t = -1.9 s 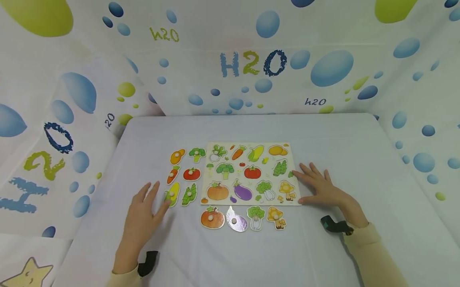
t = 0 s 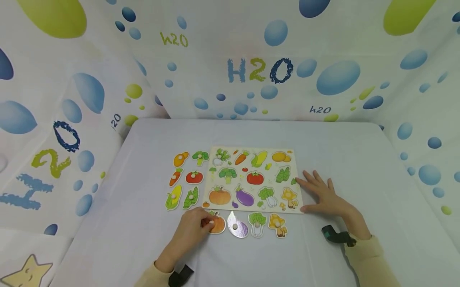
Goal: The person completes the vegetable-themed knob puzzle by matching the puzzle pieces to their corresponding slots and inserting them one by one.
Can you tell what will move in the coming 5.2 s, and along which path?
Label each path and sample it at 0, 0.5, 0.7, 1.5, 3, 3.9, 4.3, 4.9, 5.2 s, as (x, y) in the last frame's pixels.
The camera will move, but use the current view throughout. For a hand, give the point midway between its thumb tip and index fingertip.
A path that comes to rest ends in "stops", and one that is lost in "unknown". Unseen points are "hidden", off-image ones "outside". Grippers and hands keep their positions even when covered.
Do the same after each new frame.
orange pumpkin puzzle piece: (213, 223) (214, 208) (215, 202) (220, 197) stops
left hand: (208, 223) (208, 209) (208, 203) (214, 198) (215, 198) (231, 229) (230, 229) (230, 230) (231, 221)

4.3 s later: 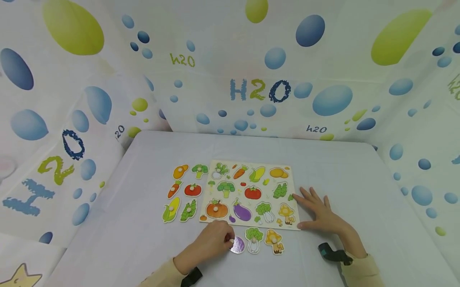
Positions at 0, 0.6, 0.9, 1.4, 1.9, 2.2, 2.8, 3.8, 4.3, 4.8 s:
purple eggplant puzzle piece: (234, 242) (234, 242) (237, 234) (241, 215) (242, 211) stops
left hand: (227, 242) (227, 243) (228, 234) (233, 214) (234, 210) (234, 211) (234, 212) (235, 211) (242, 218) (250, 241)

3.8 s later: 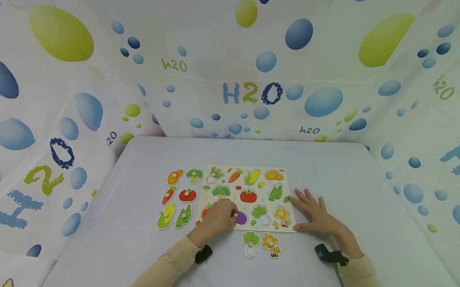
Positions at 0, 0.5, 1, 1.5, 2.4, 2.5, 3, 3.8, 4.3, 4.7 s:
green and white cabbage puzzle piece: (250, 244) (250, 244) (250, 244) (251, 244) (251, 244) (252, 240) (262, 214) stops
left hand: (230, 215) (238, 221) (247, 245) (246, 244) (246, 244) (247, 241) (256, 217) stops

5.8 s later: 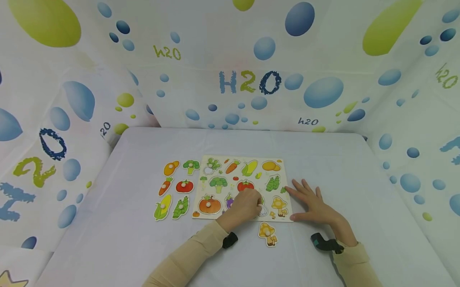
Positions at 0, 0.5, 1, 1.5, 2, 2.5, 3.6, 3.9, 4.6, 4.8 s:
yellow mushroom puzzle piece: (267, 234) (267, 234) (267, 234) (269, 235) (269, 234) (277, 214) (280, 207) stops
left hand: (253, 207) (262, 223) (262, 236) (262, 234) (262, 234) (271, 214) (274, 206) stops

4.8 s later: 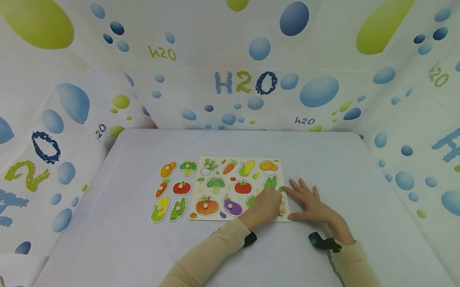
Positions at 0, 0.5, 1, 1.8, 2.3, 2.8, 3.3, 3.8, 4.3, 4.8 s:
left hand: (273, 205) (272, 206) (274, 208) (240, 213) (178, 202) (155, 206) (155, 208) (155, 209) (155, 209) (160, 204)

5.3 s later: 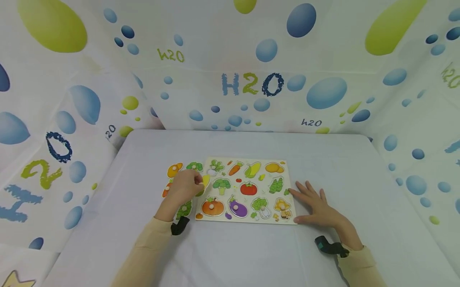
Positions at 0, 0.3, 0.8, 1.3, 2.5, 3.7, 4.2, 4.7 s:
yellow corn puzzle piece: (202, 185) (224, 174) (246, 166) (252, 167) stops
left hand: (196, 186) (217, 176) (239, 165) (244, 165) (247, 169) (245, 166) (231, 164) (199, 176)

